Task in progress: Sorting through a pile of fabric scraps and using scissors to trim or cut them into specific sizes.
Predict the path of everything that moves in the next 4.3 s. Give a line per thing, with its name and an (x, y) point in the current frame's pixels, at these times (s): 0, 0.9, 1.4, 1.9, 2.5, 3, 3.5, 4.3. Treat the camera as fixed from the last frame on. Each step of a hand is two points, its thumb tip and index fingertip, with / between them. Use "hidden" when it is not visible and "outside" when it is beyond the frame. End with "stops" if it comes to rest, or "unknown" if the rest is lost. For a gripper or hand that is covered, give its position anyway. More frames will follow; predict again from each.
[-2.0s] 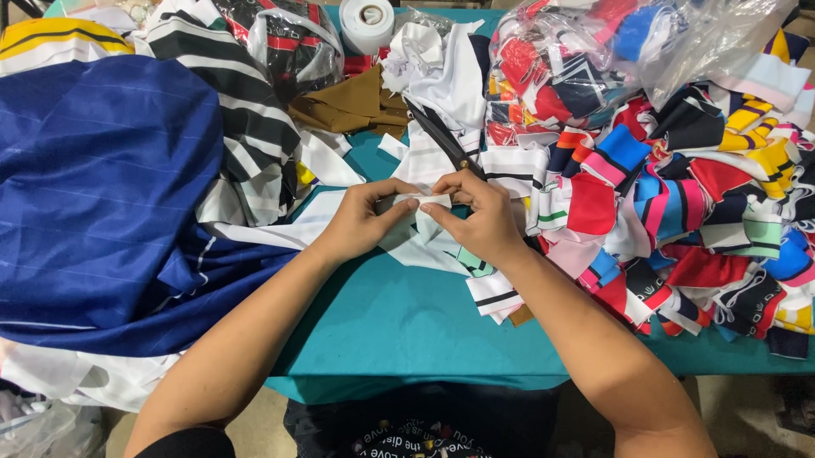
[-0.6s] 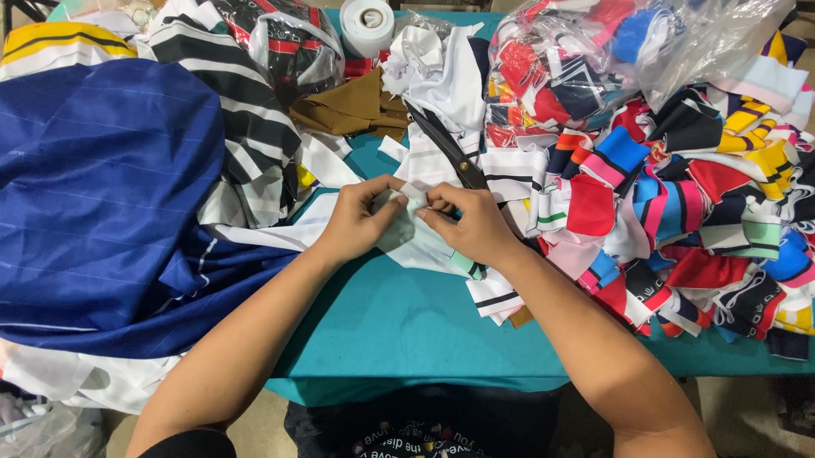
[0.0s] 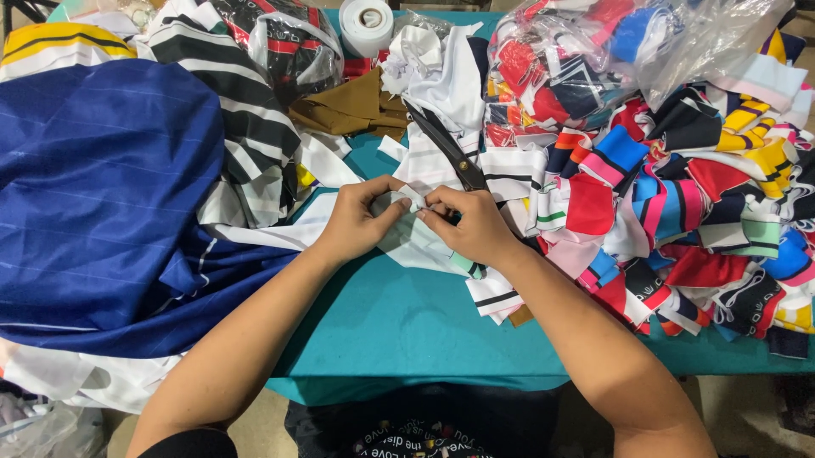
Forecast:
mint green fabric band with black stripe: (461, 260) (460, 257) (459, 256) (463, 258) (420, 208) (421, 225) (467, 207) (431, 217)
white fabric sleeve piece: (382, 229) (380, 229) (381, 228) (379, 226) (360, 217) (331, 240) (327, 234) (328, 225)
left hand: (404, 200)/(414, 195) (401, 199)/(415, 198) (413, 201)/(415, 199) (407, 196)/(404, 194) (356, 161)/(370, 162) (403, 193)/(402, 194) (402, 183)/(408, 182) (420, 215)/(427, 219)
right hand: (425, 209)/(424, 214) (418, 223)/(410, 188) (423, 202)/(428, 216) (429, 210)/(428, 213) (420, 219)/(432, 222) (412, 219)/(421, 226) (475, 161)/(469, 170) (433, 196)/(443, 149)

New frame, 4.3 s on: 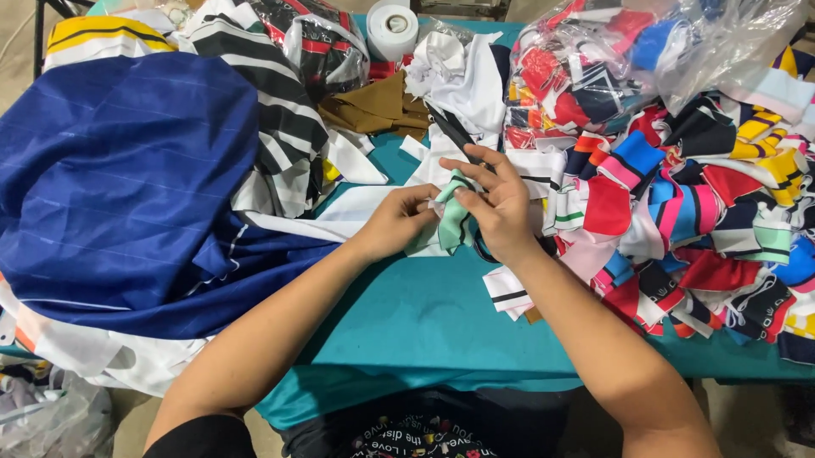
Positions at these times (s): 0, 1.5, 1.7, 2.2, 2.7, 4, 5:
mint green fabric band with black stripe: (452, 214) (405, 188) (410, 178) (456, 203) (446, 243) (487, 271) (487, 240)
left hand: (441, 213)/(448, 216) (356, 138)/(362, 129) (320, 130)/(337, 120) (360, 182)/(371, 173) (344, 191)/(334, 165) (498, 289)/(495, 209) (453, 219)/(490, 192)
right hand: (456, 193)/(467, 149) (426, 244)/(430, 254) (483, 233)/(475, 240) (543, 217)/(535, 196) (540, 288)/(534, 306) (512, 268)/(492, 256) (493, 271)/(485, 279)

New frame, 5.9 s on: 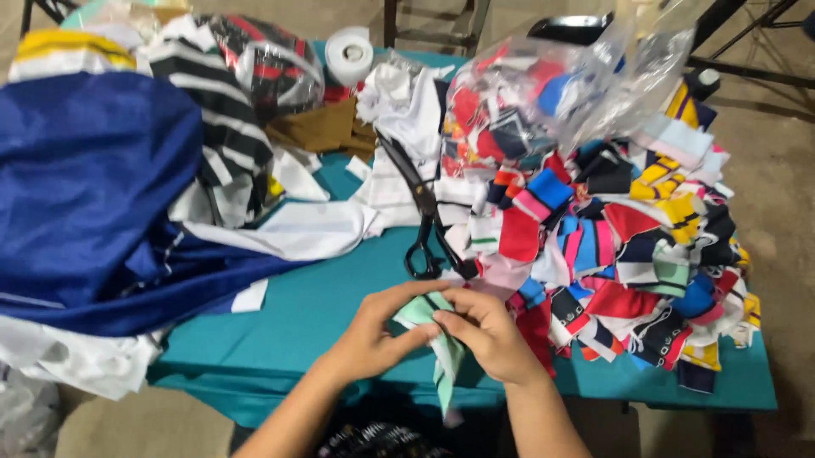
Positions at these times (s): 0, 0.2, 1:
mint green fabric band with black stripe: (439, 337) (427, 330) (399, 324)
left hand: (439, 327)/(452, 283) (406, 302)/(400, 307) (363, 311)/(355, 312)
right hand: (434, 314)/(429, 321) (428, 312)/(421, 296) (436, 320)/(433, 313)

